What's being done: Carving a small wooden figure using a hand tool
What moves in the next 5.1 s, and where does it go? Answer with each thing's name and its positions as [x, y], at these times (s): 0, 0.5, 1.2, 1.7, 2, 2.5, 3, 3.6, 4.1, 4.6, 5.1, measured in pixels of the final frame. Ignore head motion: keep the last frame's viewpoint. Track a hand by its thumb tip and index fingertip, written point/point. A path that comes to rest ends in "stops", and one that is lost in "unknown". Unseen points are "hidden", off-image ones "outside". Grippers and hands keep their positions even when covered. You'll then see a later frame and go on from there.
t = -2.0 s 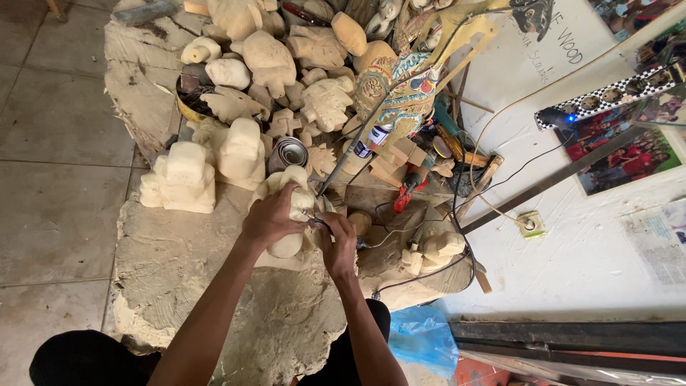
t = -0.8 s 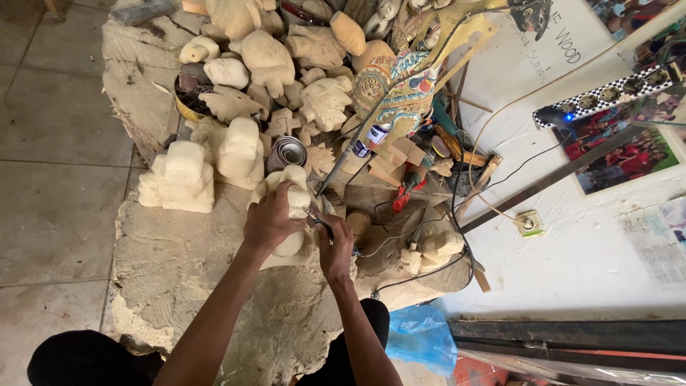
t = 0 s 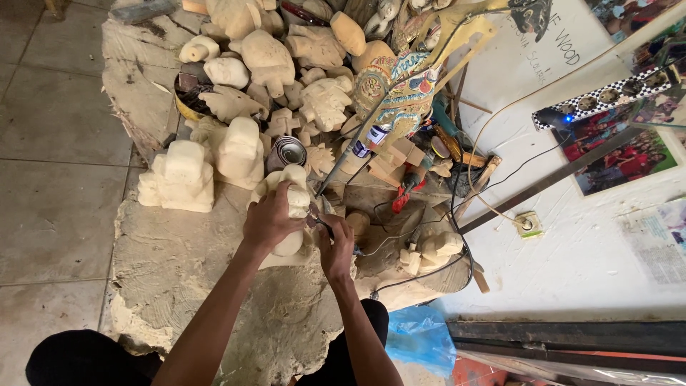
corded pen-shaped carving tool: [326, 226] [323, 230] [319, 232] stops
left hand: [306, 221]/[292, 186] [305, 221]/[291, 186] [306, 229]/[294, 186] [308, 231]/[299, 183] [310, 233]/[299, 184] [304, 201]/[295, 187] [301, 199]/[294, 187] [298, 200]/[293, 188] [298, 196]/[288, 183] stops
right hand: [318, 223]/[319, 218] [314, 226]/[313, 221] [311, 228]/[310, 222] [308, 228]/[308, 223] [309, 228]/[309, 224] [305, 230]/[303, 225] [306, 231]/[304, 225] [313, 228]/[311, 222] [311, 227]/[309, 221] [309, 225]/[308, 219] [306, 225]/[304, 220]

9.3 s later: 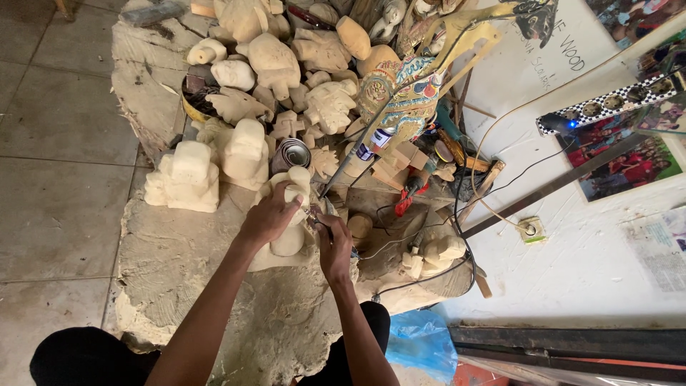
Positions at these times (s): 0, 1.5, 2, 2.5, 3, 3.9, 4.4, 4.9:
left hand: [300, 198]/[291, 185] [300, 198]/[291, 184] [301, 199]/[291, 186] [298, 199]/[289, 184] [306, 202]/[297, 189] [314, 202]/[301, 188] stops
right hand: [319, 222]/[318, 219] [307, 231]/[304, 224] [309, 233]/[306, 228] [312, 230]/[310, 224] [310, 232]/[309, 227] [310, 231]/[307, 228] [306, 232]/[305, 229] [310, 233]/[311, 228]

